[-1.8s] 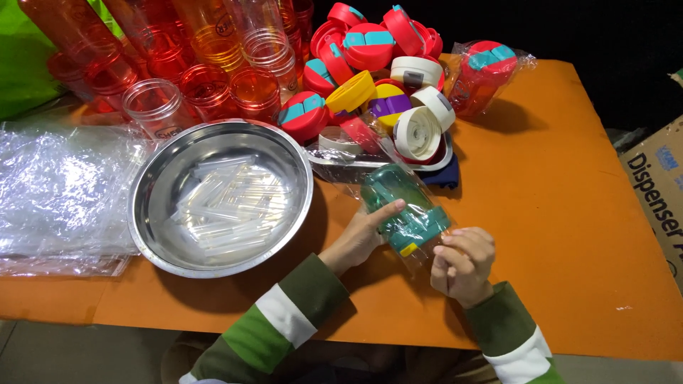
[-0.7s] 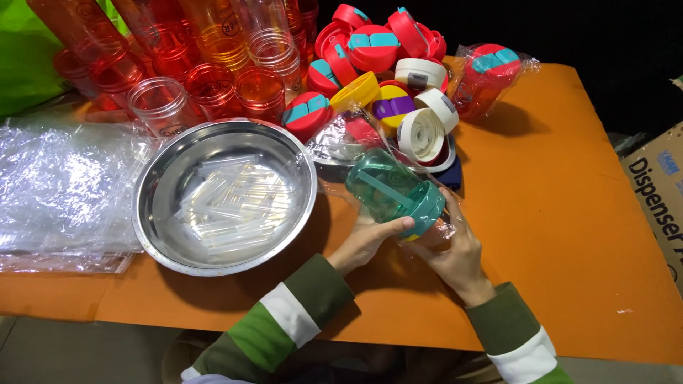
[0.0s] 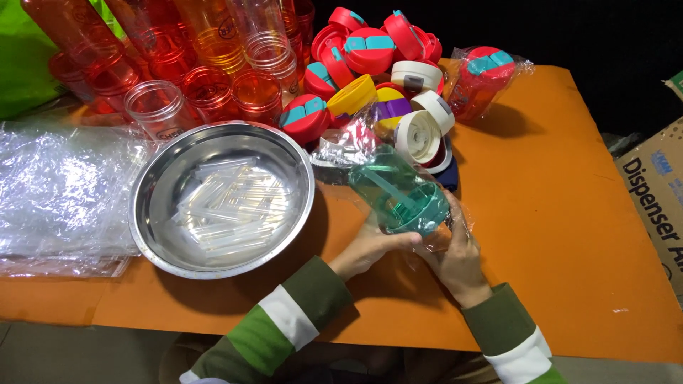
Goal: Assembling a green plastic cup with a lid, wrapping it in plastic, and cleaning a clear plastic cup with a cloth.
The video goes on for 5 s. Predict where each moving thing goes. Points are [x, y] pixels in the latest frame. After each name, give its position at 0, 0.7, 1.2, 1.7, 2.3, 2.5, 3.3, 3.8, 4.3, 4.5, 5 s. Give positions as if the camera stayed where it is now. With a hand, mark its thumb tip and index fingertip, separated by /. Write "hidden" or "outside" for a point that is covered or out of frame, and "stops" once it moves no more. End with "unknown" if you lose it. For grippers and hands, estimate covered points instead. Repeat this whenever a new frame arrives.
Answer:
green cup with teal and yellow lid: [399, 192] [400, 189] [398, 191] [394, 188] [375, 184] [371, 185] [415, 204] [399, 206] [392, 204] [391, 202] [394, 197]
clear plastic bag: [387, 179] [394, 186] [407, 202] [398, 197] [406, 200] [400, 195] [415, 201] [403, 196] [397, 196] [396, 194] [398, 188]
left hand: [420, 239]/[406, 198] [434, 236]/[425, 215] [406, 213]/[400, 192] [418, 230]/[418, 203] [409, 216]/[406, 195] [416, 218]/[409, 195] [354, 187]/[356, 148] [403, 230]/[378, 160] [400, 224]/[367, 158] [400, 223]/[365, 158] [405, 223]/[369, 154]
right hand: [406, 237]/[448, 197] [414, 228]/[449, 198] [404, 235]/[450, 198] [404, 228]/[440, 199] [507, 242]/[490, 197] [427, 227]/[424, 220] [455, 166]/[452, 175] [439, 158]/[430, 146] [453, 180]/[453, 122] [437, 187]/[425, 151] [447, 166]/[454, 147]

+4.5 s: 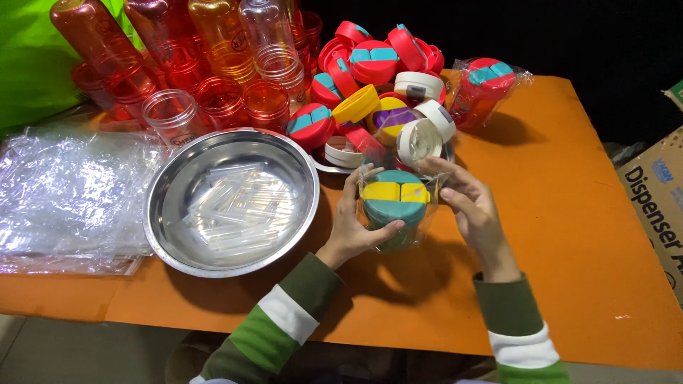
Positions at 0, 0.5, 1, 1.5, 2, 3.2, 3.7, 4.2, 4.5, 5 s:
left hand: [403, 229]/[370, 165] [408, 229]/[373, 161] [378, 188]/[377, 172] [364, 180]/[365, 169] [367, 186]/[371, 185] [364, 197]/[370, 198] [357, 222]/[368, 217] [366, 229]/[365, 213] [359, 226]/[346, 202] [359, 220]/[352, 192]
right hand: [440, 193]/[428, 158] [450, 174]/[456, 155] [448, 182]/[452, 162] [450, 181]/[450, 176] [455, 188]/[459, 191] [459, 196]/[456, 188] [488, 219]/[449, 217] [445, 235]/[439, 212] [450, 228]/[447, 201] [448, 223]/[455, 189]

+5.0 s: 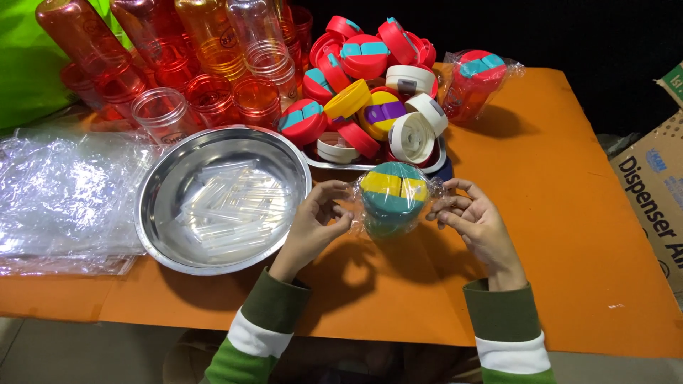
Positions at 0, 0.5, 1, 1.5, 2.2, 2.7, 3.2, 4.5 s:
green cup with teal and yellow lid: [392, 198] [393, 198] [394, 198] [401, 205] [399, 215] [391, 217] [390, 217] [392, 225]
clear plastic bag: [392, 201] [393, 199] [394, 200] [400, 207] [398, 216] [391, 219] [391, 219] [391, 227]
left hand: [352, 215]/[345, 188] [355, 204]/[353, 206] [363, 206]/[360, 208] [372, 216]/[367, 191] [367, 206]/[374, 192] [382, 230]/[365, 191] [388, 230]/[385, 210] [375, 211]/[385, 202]
right hand: [441, 217]/[447, 183] [432, 209]/[439, 179] [425, 206]/[446, 174] [430, 197]/[429, 197] [426, 203]/[431, 203] [425, 237]/[418, 182] [415, 230]/[406, 204] [426, 222]/[410, 234]

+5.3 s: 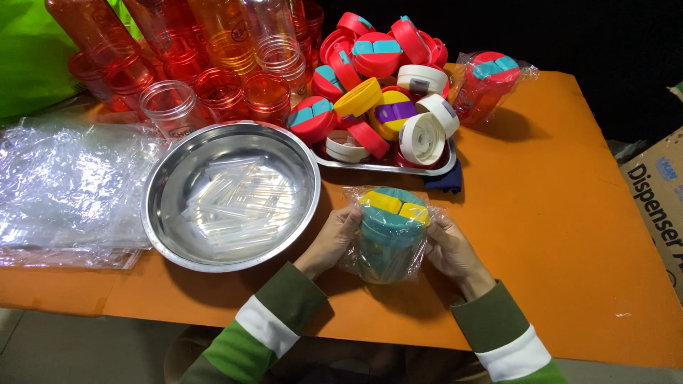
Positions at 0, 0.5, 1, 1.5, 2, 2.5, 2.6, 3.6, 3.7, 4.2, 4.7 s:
green cup with teal and yellow lid: [391, 233] [391, 230] [389, 227] [389, 213] [380, 200] [414, 211] [412, 208] [507, 144] [503, 139] [498, 125] [493, 119]
clear plastic bag: [390, 234] [391, 230] [389, 227] [389, 214] [378, 202] [414, 212] [412, 210] [509, 143] [505, 138] [499, 125] [494, 119]
left hand: [361, 209]/[370, 233] [364, 209]/[386, 195] [362, 200]/[388, 212] [370, 209]/[370, 184] [363, 208]/[353, 176] [388, 228]/[381, 189] [386, 222]/[380, 189] [396, 199]/[391, 167] stops
right hand: [425, 217]/[411, 214] [425, 210]/[421, 214] [429, 202]/[415, 200] [423, 215]/[419, 209] [401, 238]/[428, 180] [381, 238]/[414, 201] [391, 239]/[424, 200] [476, 163]/[531, 152] [475, 158]/[527, 148] [473, 150]/[512, 142] [463, 142]/[511, 133]

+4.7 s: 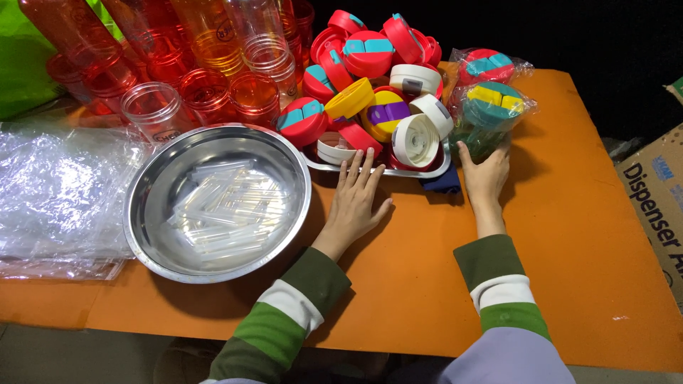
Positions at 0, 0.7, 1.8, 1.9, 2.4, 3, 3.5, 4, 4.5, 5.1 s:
clear plastic cup: [258, 27] [258, 27] [258, 27] [258, 27] [258, 27] [255, 27] [257, 31] [326, 107] [392, 197] [379, 190]
dark blue cloth: [443, 181] [443, 181] [443, 181] [443, 181] [443, 181] [443, 181] [443, 181] [443, 181] [450, 192] [477, 186]
left hand: [390, 202]/[384, 167] [388, 204]/[383, 171] [260, 122]/[262, 111] [260, 122]/[263, 109] [276, 85]/[237, 57] [271, 64]/[226, 42] [277, 51]/[236, 36] [335, 152]/[288, 94] [405, 214]/[375, 188] [387, 204]/[366, 172]
right hand: [458, 142]/[506, 133] [459, 148]/[484, 127] [385, 176]/[390, 160] [386, 176]/[390, 160] [377, 141]/[380, 129] [282, 53]/[297, 33] [284, 64]/[292, 39] [345, 158]/[355, 115] [460, 202]/[456, 181] [494, 181]/[492, 169]

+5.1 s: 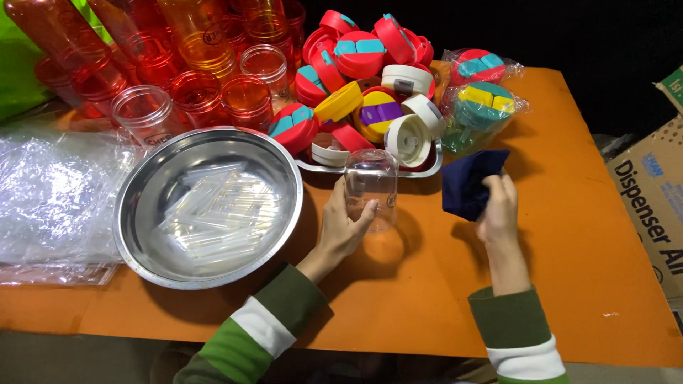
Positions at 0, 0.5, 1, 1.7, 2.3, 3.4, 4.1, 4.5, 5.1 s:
clear plastic cup: [371, 189] [370, 189] [371, 188] [357, 189] [357, 189] [374, 200] [372, 199] [364, 196] [372, 198]
dark blue cloth: [470, 183] [429, 189] [436, 185] [437, 187] [407, 222] [378, 220] [373, 225] [373, 230] [378, 235]
left hand: [380, 203]/[359, 172] [367, 201]/[360, 188] [378, 204]/[347, 170] [382, 219]/[354, 186] [393, 220]/[386, 210] [359, 186]/[373, 198] [351, 184]/[370, 175] [353, 186]/[366, 175] [341, 176]/[357, 166]
right hand: [486, 178]/[485, 167] [452, 181]/[437, 178] [438, 191]/[441, 169] [436, 210]/[439, 172] [413, 214]/[401, 204] [384, 256]/[361, 230] [385, 233]/[379, 200] [383, 245]/[362, 224] [383, 257]/[367, 233]

